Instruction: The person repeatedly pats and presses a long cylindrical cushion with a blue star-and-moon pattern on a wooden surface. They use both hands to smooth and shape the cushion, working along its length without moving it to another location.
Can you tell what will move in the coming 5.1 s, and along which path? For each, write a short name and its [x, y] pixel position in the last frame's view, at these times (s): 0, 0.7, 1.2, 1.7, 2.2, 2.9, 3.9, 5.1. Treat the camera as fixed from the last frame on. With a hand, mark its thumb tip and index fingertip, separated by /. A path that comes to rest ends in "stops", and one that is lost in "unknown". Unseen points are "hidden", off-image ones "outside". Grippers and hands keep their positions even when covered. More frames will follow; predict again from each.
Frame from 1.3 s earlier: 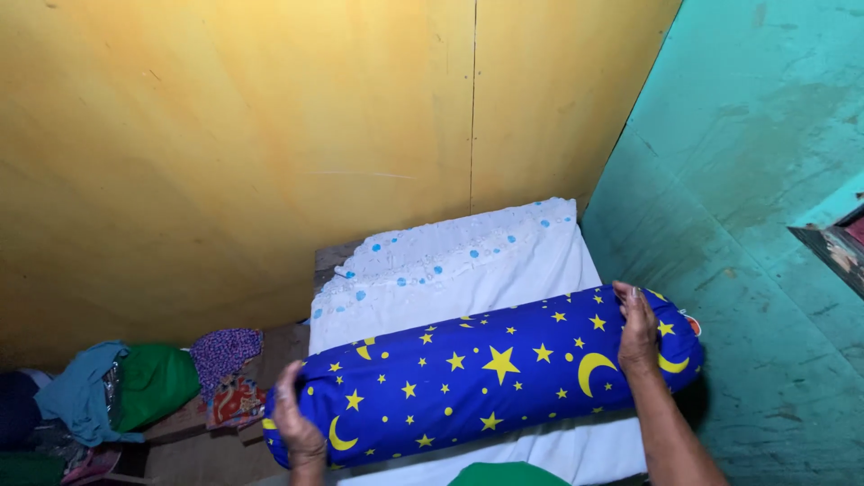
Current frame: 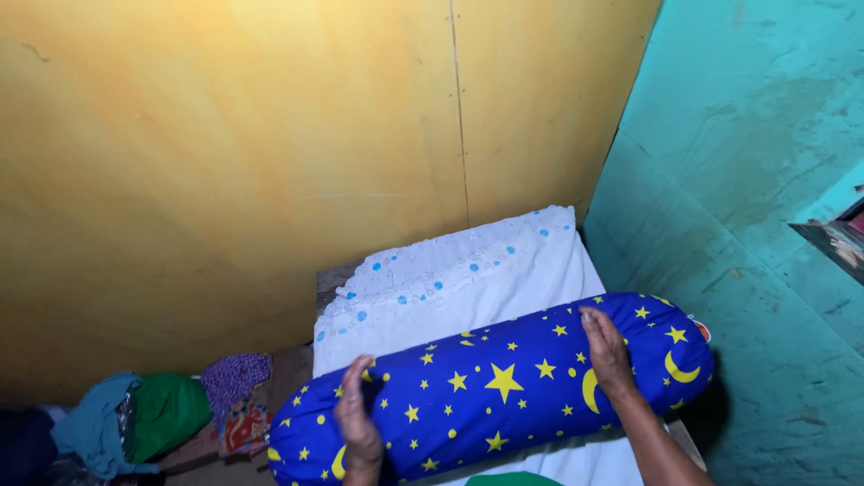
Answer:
left hand: [352, 387]/[367, 358] [377, 383]/[380, 369] [415, 381]/[412, 366] [427, 369]/[428, 351] [451, 377]/[447, 357] [443, 375]/[441, 355] [438, 376]/[435, 354] [497, 370]/[490, 350]
right hand: [589, 313]/[580, 306] [559, 310]/[551, 296] [540, 319]/[531, 304] [510, 335]/[504, 321] [491, 346]/[486, 333] [476, 342]/[461, 329] [458, 357]/[445, 343] [512, 348]/[496, 320]

